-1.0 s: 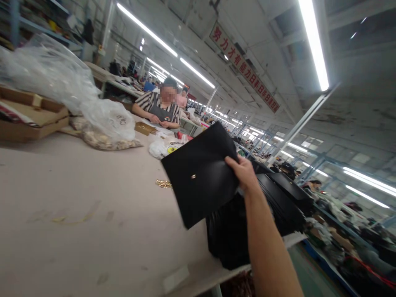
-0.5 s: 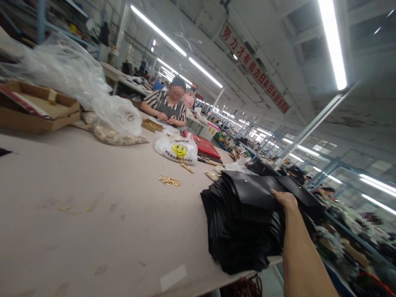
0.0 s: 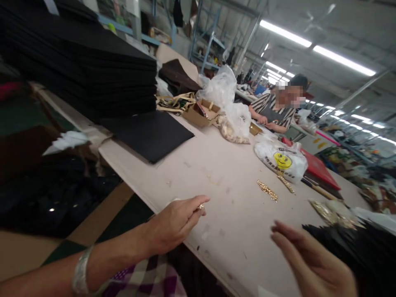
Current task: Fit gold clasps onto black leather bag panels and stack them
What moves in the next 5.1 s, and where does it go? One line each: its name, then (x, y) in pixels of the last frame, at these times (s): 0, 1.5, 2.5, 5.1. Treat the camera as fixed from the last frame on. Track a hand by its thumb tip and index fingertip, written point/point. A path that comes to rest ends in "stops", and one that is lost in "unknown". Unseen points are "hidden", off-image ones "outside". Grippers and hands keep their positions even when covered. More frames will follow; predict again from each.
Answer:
black leather panel: (152, 134) (152, 151) (180, 201) (229, 201)
handful of gold clasps: (201, 207) hidden (140, 217) hidden
left hand: (203, 210)/(211, 201) (171, 185)/(171, 188) (159, 218)/(159, 214) (200, 250)/(218, 228)

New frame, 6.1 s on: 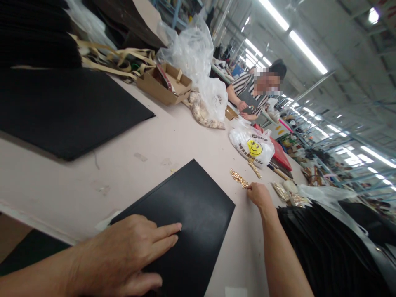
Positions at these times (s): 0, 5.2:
black leather panel: (183, 226) outside
right hand: (252, 190)/(248, 189) outside

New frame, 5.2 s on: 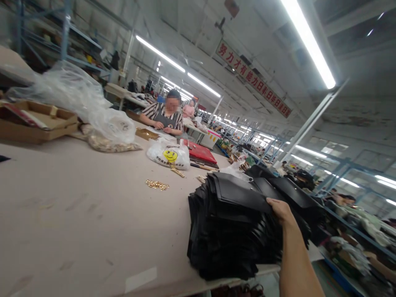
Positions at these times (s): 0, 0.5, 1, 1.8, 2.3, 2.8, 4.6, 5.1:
black leather panel: (241, 191) hidden hidden hidden hidden hidden (206, 185) (206, 185)
black leather panel: hidden outside outside outside outside outside outside (37, 263)
right hand: (265, 194)/(266, 198) (141, 240)/(149, 227) outside outside unknown

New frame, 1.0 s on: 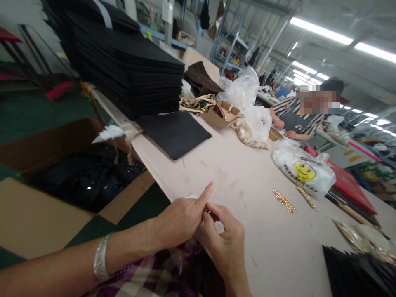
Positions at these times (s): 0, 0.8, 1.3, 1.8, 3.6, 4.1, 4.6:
black leather panel: (176, 134) (176, 134) (176, 131) (187, 174) (244, 212) (232, 217) (233, 217)
left hand: (200, 213)/(213, 185) (196, 214)/(209, 186) (181, 157)/(177, 151) (193, 218)/(193, 218) (199, 215)/(224, 202) (197, 232)/(230, 224) (202, 240)/(229, 227)
right hand: (209, 216)/(202, 206) (203, 205)/(200, 203) unknown

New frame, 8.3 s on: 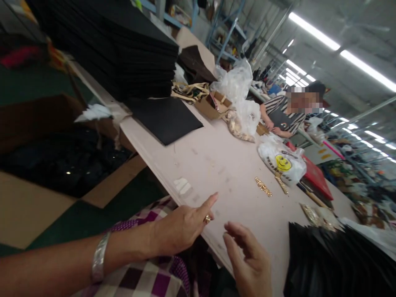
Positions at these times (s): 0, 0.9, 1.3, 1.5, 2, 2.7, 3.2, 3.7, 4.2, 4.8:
black leather panel: (166, 119) (157, 109) (166, 141) (174, 167) (173, 195) (178, 194) (194, 186) (223, 190) (220, 192) (209, 192)
handful of gold clasps: (207, 219) hidden hidden hidden (134, 206) hidden hidden hidden hidden hidden
left hand: (204, 223)/(219, 196) (174, 141)/(169, 134) (172, 174)/(174, 176) (171, 212)/(174, 211) (154, 203)/(153, 202) (169, 195)/(166, 207) unknown

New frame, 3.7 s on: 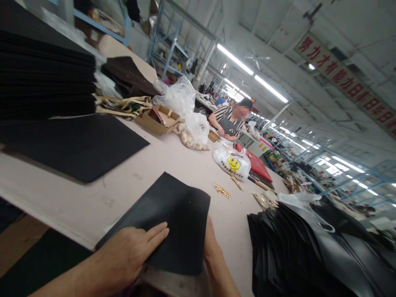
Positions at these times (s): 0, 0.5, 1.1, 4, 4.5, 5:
black leather panel: (168, 223) (170, 223) (150, 232) hidden hidden hidden
handful of gold clasps: hidden hidden hidden (163, 256) (149, 252) hidden
left hand: (130, 258)/(170, 231) (150, 274)/(165, 241) (155, 260)/(157, 251) (165, 260)/(174, 253) (148, 260)/(163, 253) (123, 260)/(143, 238)

